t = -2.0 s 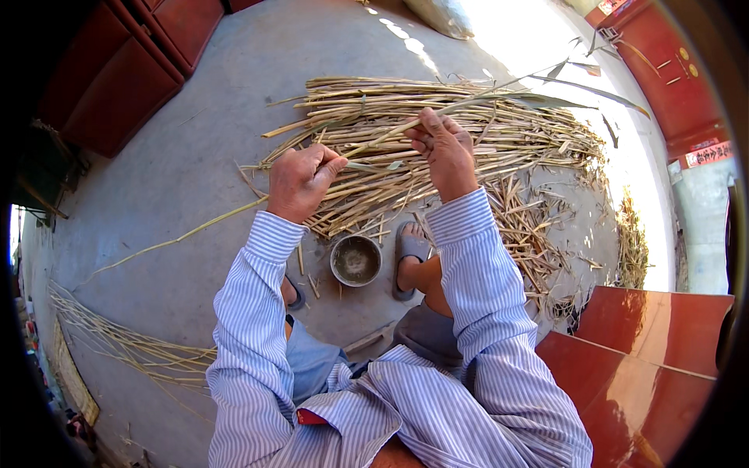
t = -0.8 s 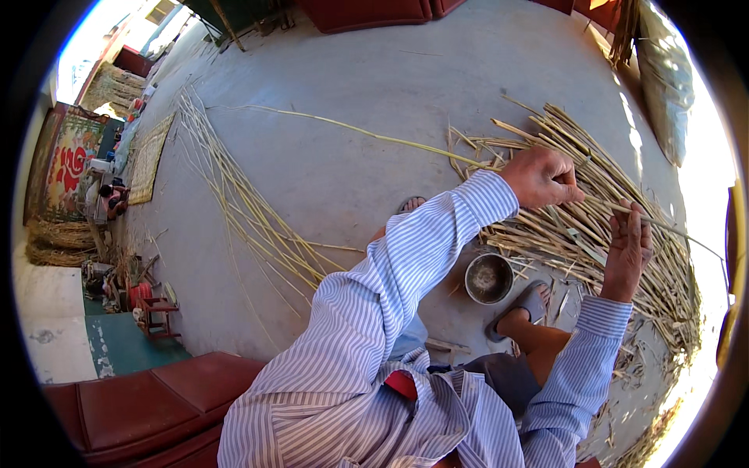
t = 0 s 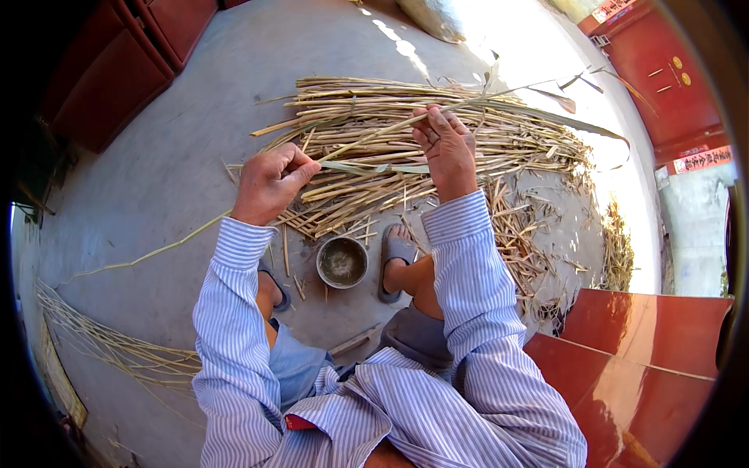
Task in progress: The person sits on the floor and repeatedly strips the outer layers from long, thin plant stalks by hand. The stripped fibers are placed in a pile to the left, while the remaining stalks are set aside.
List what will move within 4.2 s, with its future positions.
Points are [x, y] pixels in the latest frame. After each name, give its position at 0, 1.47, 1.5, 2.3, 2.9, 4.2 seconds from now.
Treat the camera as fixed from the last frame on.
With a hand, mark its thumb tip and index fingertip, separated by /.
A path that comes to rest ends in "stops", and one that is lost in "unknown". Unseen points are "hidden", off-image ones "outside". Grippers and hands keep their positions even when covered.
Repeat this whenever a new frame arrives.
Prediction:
thin leafy reed stalk: [330, 156] [314, 158] [313, 159] [315, 165] [308, 171] [282, 167]
left hand: [315, 169]/[305, 170] [298, 169]/[291, 169] [299, 168]/[292, 168] [340, 170]/[331, 152] [346, 158]/[337, 157] [321, 144]/[317, 145]
right hand: [435, 112]/[429, 110] [437, 119]/[429, 124] [434, 120]/[427, 125] [420, 120]/[412, 128] [395, 120]/[389, 128] [417, 126]/[406, 128]

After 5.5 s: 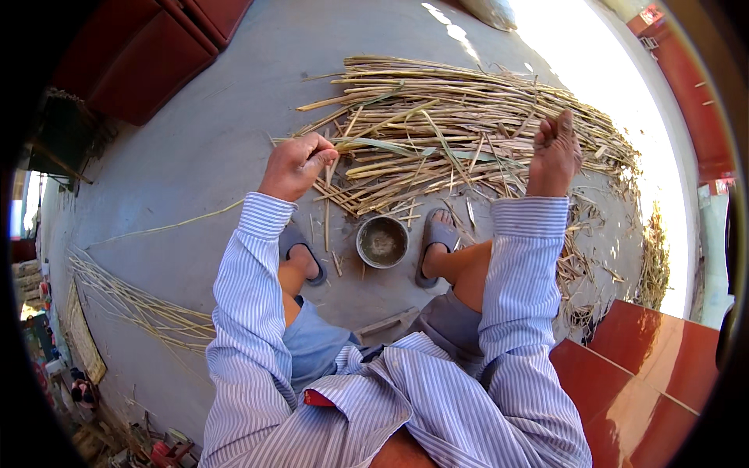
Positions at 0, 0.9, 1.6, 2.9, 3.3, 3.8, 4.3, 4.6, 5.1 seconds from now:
thin leafy reed stalk: [252, 197] [141, 331] hidden hidden hidden hidden hidden hidden hidden
long reed stalk with a thick base: hidden hidden hidden hidden [447, 172] [480, 141] [407, 133] [419, 119] [380, 120]
left hand: [336, 152]/[331, 152] [160, 322]/[161, 320] [304, 215]/[299, 199] [349, 252]/[355, 226] [348, 253]/[350, 226] [362, 206]/[361, 185] [349, 142]/[340, 128] [267, 138]/[257, 129] [317, 114]/[305, 107]
right hand: [569, 115]/[558, 119] [525, 114]/[508, 103] [454, 195]/[481, 183] [498, 246]/[501, 239] [445, 166]/[451, 168] [496, 140]/[492, 139] [417, 117]/[410, 122] [477, 114]/[470, 116] [432, 108]/[424, 118]

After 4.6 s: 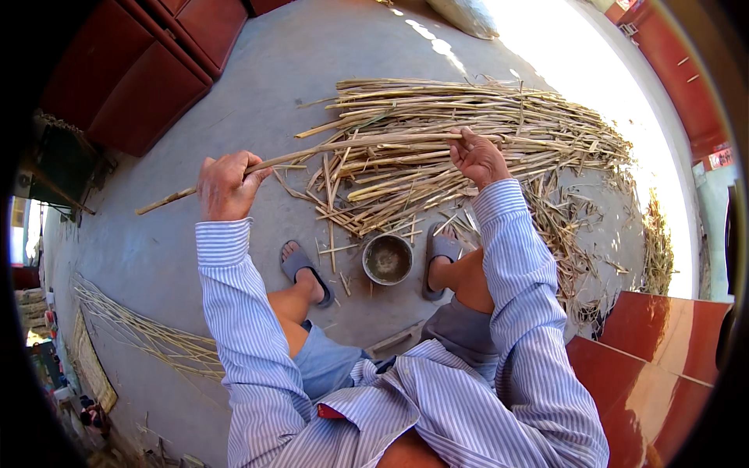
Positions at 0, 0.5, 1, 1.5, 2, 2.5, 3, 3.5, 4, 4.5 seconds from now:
long reed stalk with a thick base: [410, 138] [374, 143] [362, 139] [346, 138] [352, 143] [367, 127] [375, 135] [365, 143] [358, 135] [358, 137]
left hand: [271, 169]/[261, 161] [316, 143]/[304, 138] [317, 152]/[310, 139] [252, 116]/[241, 122] [348, 151]/[340, 140] [305, 141]/[299, 114] [335, 144]/[331, 131] [252, 115]/[237, 112] [312, 146]/[300, 136] [293, 151]/[275, 148]
right hand: [464, 125]/[458, 129] [421, 126]/[415, 136] [421, 119]/[419, 133] [415, 122]/[414, 134] [395, 129]/[391, 139] [442, 120]/[436, 129] [451, 124]/[439, 127] [443, 126]/[435, 132] [440, 114]/[435, 125] [435, 116]/[430, 125]

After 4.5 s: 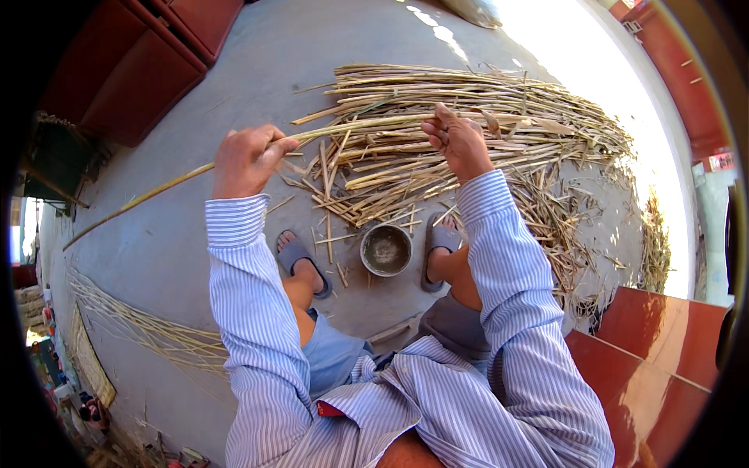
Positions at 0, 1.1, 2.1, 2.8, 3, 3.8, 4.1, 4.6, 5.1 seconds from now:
long reed stalk with a thick base: [363, 124] [352, 137] [335, 139] [332, 132] [336, 136] [344, 128] [345, 130] [354, 131] [362, 132]
broad dry tan leaf: [503, 123] [444, 115] [416, 110] hidden hidden hidden hidden hidden hidden
long green reed leaf: hidden hidden hidden hidden hidden hidden [538, 91] [492, 57] [478, 49]
left hand: [293, 138]/[274, 134] [323, 154]/[316, 148] [342, 140]/[323, 130] [324, 146]/[312, 134] [327, 147]/[317, 141] [329, 138]/[320, 129] [280, 151]/[274, 148] [351, 135]/[345, 131] [358, 135]/[350, 132]
right hand: [444, 105]/[438, 114] [451, 115]/[444, 113] [417, 116]/[410, 116] [461, 94]/[452, 106] [462, 93]/[453, 107] [448, 98]/[438, 102] [477, 93]/[466, 97] [428, 102]/[420, 100] [425, 103]/[409, 107]

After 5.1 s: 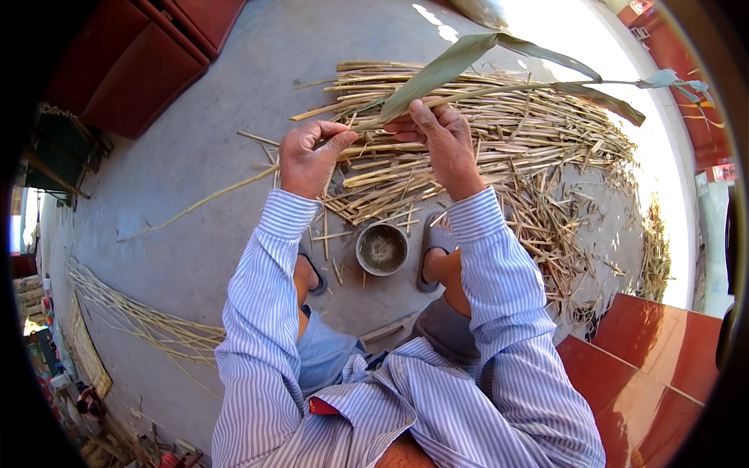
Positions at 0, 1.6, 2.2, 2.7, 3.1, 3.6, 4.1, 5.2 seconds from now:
long reed stalk with a thick base: [353, 131] [323, 123] [309, 131] [304, 129] [316, 132] [314, 135] [313, 153] [313, 158]
long green reed leaf: [474, 47] [348, 180] [320, 211] [301, 220] stops
long green reed leaf: [599, 98] [571, 91] [573, 110] [538, 93] [489, 94] [477, 89] [335, 95] hidden
left hand: [349, 134]/[342, 130] [318, 130]/[309, 126] [286, 124]/[273, 110] [282, 139]/[278, 134] [349, 132]/[339, 120] [308, 139]/[302, 134] [297, 124]/[282, 118] [361, 140]/[352, 135]
right hand: [418, 102]/[402, 106] [407, 100]/[397, 99] [397, 102]/[394, 110] [424, 100]/[417, 95] [390, 109]/[380, 105] [430, 99]/[420, 102] [392, 116]/[384, 123] [403, 111]/[393, 105]

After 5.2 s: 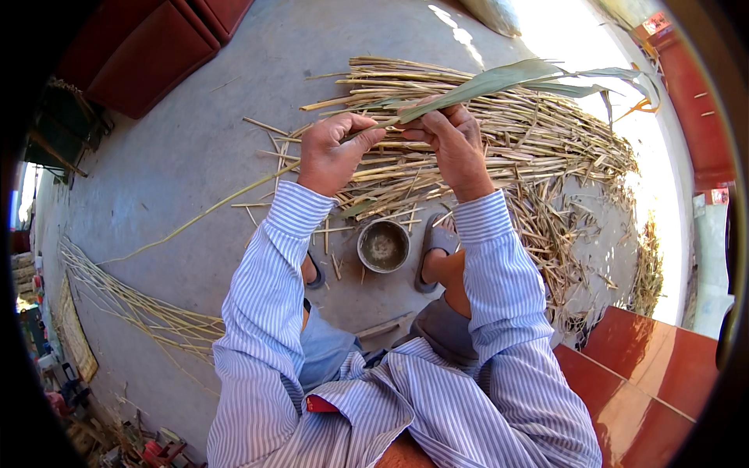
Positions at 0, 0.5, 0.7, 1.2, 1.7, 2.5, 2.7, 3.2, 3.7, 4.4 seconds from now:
long reed stalk with a thick base: [330, 147] [332, 150] [324, 154] [324, 140] [329, 129] [320, 121] [305, 135] [292, 142] [293, 151] [323, 144]
long green reed leaf: [497, 78] [378, 36] [286, 29] [358, 101] hidden hidden hidden hidden hidden hidden
long green reed leaf: [562, 89] [568, 97] [573, 97] [572, 100] [542, 98] [492, 100] [482, 111] outside [328, 71] hidden
left hand: [380, 134]/[371, 128] [320, 102]/[316, 108] [266, 104]/[256, 106] [343, 133]/[337, 128] [330, 123]/[316, 114] [336, 126]/[325, 123] [371, 133]/[359, 122] [293, 94]/[289, 98] [307, 140]/[301, 138] [341, 125]/[328, 114]
right hand: [426, 109]/[416, 101] [443, 109]/[438, 109] [453, 107]/[446, 106] [453, 102]/[448, 100] [476, 100]/[469, 98] [435, 98]/[428, 91] [432, 105]/[422, 102] [419, 108]/[412, 114] [426, 107]/[420, 106] [410, 110]/[404, 107]

